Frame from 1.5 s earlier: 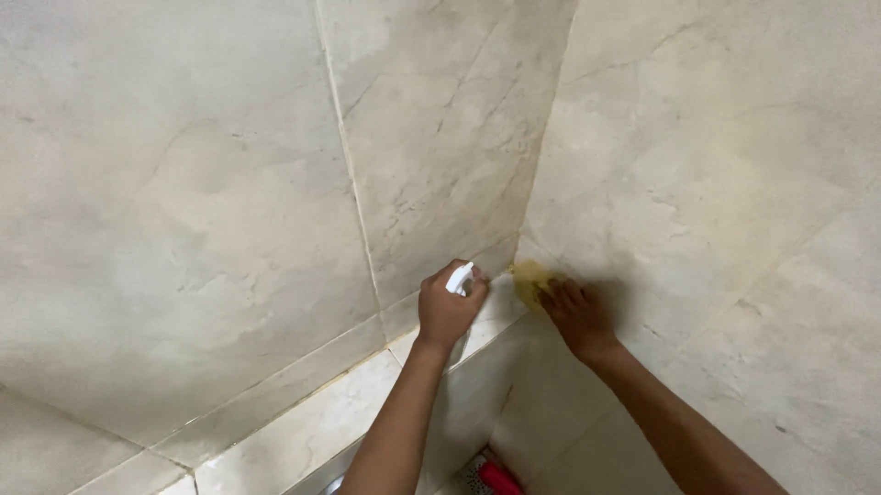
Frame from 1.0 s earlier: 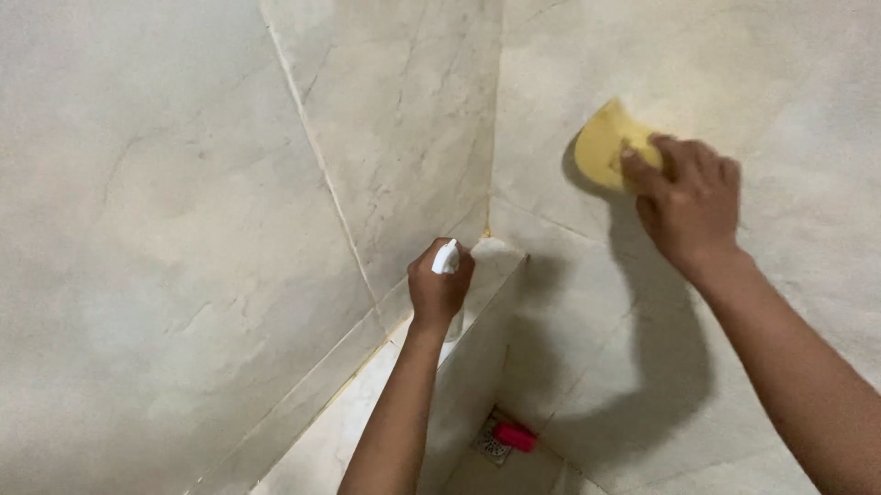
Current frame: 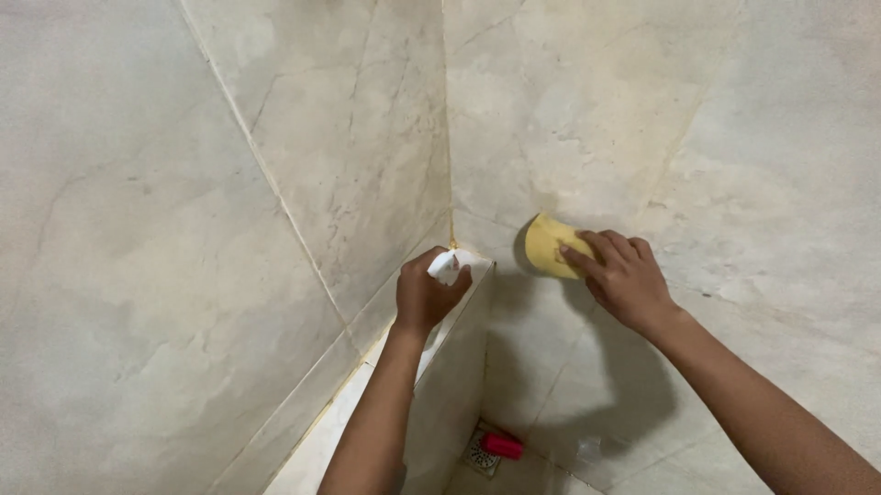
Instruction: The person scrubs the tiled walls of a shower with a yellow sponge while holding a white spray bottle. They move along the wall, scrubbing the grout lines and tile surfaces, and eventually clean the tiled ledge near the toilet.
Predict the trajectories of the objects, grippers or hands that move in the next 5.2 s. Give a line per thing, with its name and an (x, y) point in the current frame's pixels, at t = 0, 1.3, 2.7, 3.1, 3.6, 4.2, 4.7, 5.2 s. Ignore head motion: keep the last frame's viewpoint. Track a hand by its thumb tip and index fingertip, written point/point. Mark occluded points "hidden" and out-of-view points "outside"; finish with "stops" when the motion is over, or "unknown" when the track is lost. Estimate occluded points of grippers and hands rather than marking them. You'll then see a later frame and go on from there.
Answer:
yellow sponge: (555, 247) (567, 250) (525, 321) (457, 365) (410, 420) outside outside (441, 368)
clear spray bottle with white trigger: (442, 279) (484, 289) (484, 352) (392, 411) (312, 478) outside outside (374, 414)
left hand: (468, 266)/(453, 267) (501, 264)/(494, 269) (507, 326)/(500, 323) (400, 371)/(397, 372) (315, 426)/(315, 429) outside outside (389, 378)/(385, 385)
right hand: (590, 274)/(564, 245) (598, 274)/(575, 250) (542, 353)/(528, 323) (480, 394)/(457, 368) (442, 450)/(408, 429) outside outside (474, 369)/(445, 355)

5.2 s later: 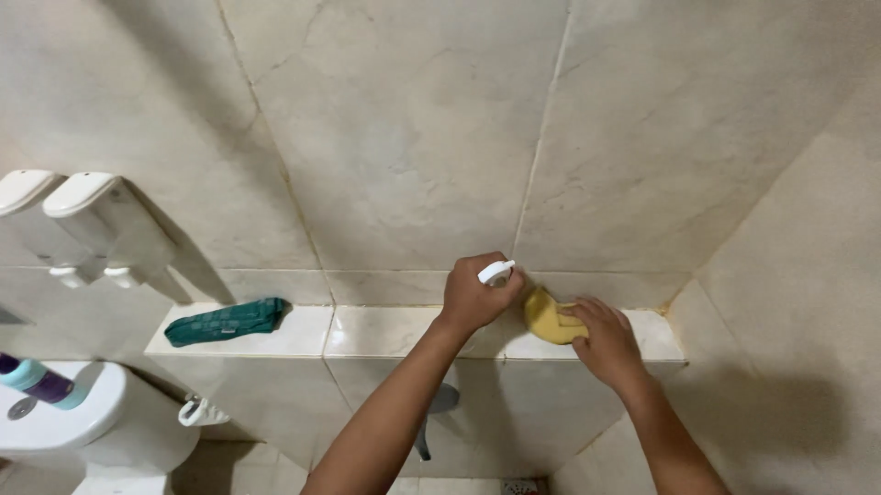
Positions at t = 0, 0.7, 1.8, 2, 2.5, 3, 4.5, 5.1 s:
yellow sponge: (553, 318) (520, 302) (362, 283) (368, 310) (444, 326) (453, 331) (480, 310) (473, 313)
clear spray bottle with white trigger: (493, 286) (443, 285) (251, 335) (254, 331) (342, 299) (386, 292) (393, 311) (393, 311)
left hand: (519, 272)/(513, 276) (468, 265)/(461, 273) (252, 307)/(250, 314) (256, 303)/(254, 311) (349, 277)/(346, 275) (404, 276)/(391, 262) (483, 323)/(475, 294) (477, 329)/(465, 294)
right hand: (578, 340)/(564, 311) (538, 324)/(532, 292) (358, 296)/(347, 287) (375, 322)/(358, 307) (451, 350)/(449, 314) (458, 356)/(461, 316) (491, 343)/(494, 295) (479, 343)/(481, 294)

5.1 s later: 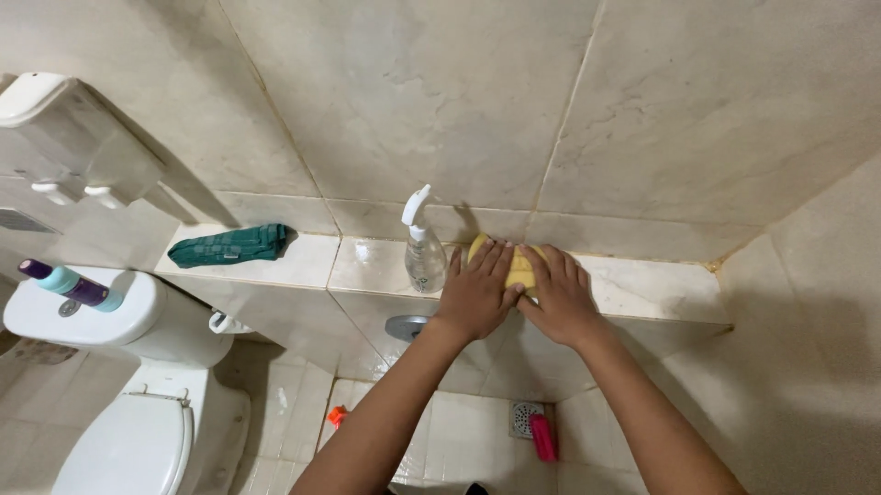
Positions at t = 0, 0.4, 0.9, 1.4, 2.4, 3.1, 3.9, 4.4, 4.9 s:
yellow sponge: (515, 265) (515, 266) (505, 279) (502, 285) (680, 208) (640, 304) (718, 261) (643, 310) (627, 257)
left hand: (520, 286)/(507, 243) (521, 289)/(509, 245) (509, 296)/(503, 252) (501, 306)/(497, 264) (657, 230)/(694, 200) (617, 321)/(634, 291) (696, 283)/(727, 259) (620, 331)/(631, 305) (607, 280)/(623, 251)
right hand: (519, 298)/(526, 245) (520, 299)/(527, 246) (508, 305)/(521, 254) (500, 317)/(514, 268) (680, 250)/(698, 203) (643, 330)/(643, 292) (711, 301)/(725, 260) (644, 335)/(638, 296) (633, 289)/(630, 246)

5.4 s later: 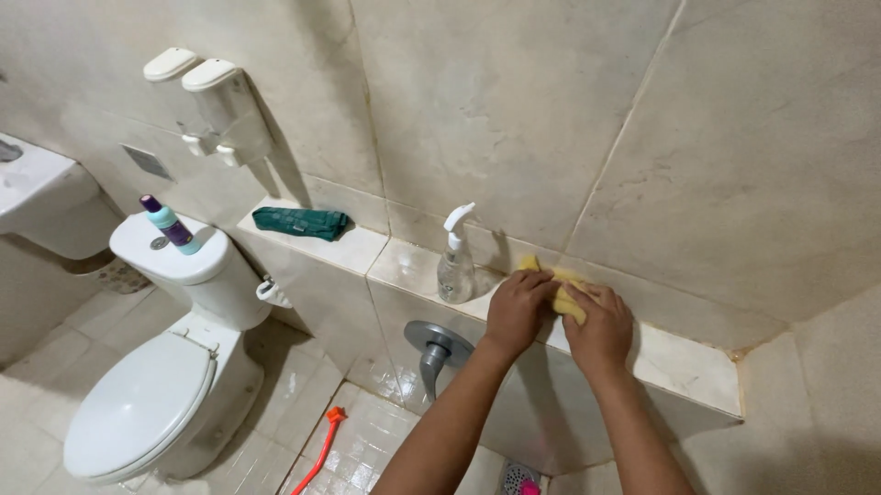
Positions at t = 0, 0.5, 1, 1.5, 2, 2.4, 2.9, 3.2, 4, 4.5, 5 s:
yellow sponge: (563, 290) (535, 282) (508, 261) (512, 257) (435, 241) (384, 231) (375, 229) (358, 132) (396, 184) (425, 193) (420, 183)
clear spray bottle with white trigger: (454, 260) (454, 260) (445, 231) (453, 204) (367, 220) (320, 220) (306, 221) (307, 224) (352, 225) (360, 240) (348, 237)
left hand: (553, 307)/(557, 280) (529, 307)/(530, 276) (463, 259)/(439, 240) (462, 197)/(444, 173) (366, 212)/(354, 177) (310, 215)/(304, 188) (294, 210)/(284, 207) (291, 213)/(285, 212) (335, 216)/(333, 205) (349, 227)/(348, 219) (333, 225)/(332, 218)
right hand: (569, 315)/(567, 282) (551, 310)/(544, 278) (524, 281)/(528, 255) (525, 279)/(534, 252) (454, 260)/(455, 232) (402, 246)/(404, 219) (390, 248)/(393, 220) (379, 168)/(368, 130) (419, 208)/(398, 179) (443, 220)/(426, 192) (436, 215)/(419, 186)

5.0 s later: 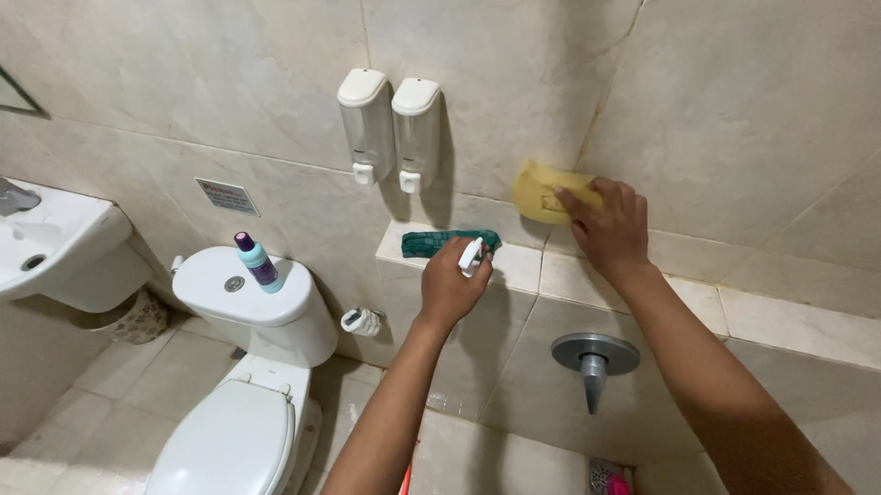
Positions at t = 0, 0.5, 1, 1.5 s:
yellow sponge: (553, 194) (558, 202) (580, 198) (517, 261)
clear spray bottle with white trigger: (468, 267) (464, 274) (484, 269) (462, 294)
left hand: (487, 256)/(481, 248) (483, 258)/(479, 251) (503, 259)/(498, 253) (478, 280)/(473, 272)
right hand: (575, 224)/(557, 197) (582, 227)/(564, 200) (602, 223)/(583, 196) (543, 281)/(527, 251)

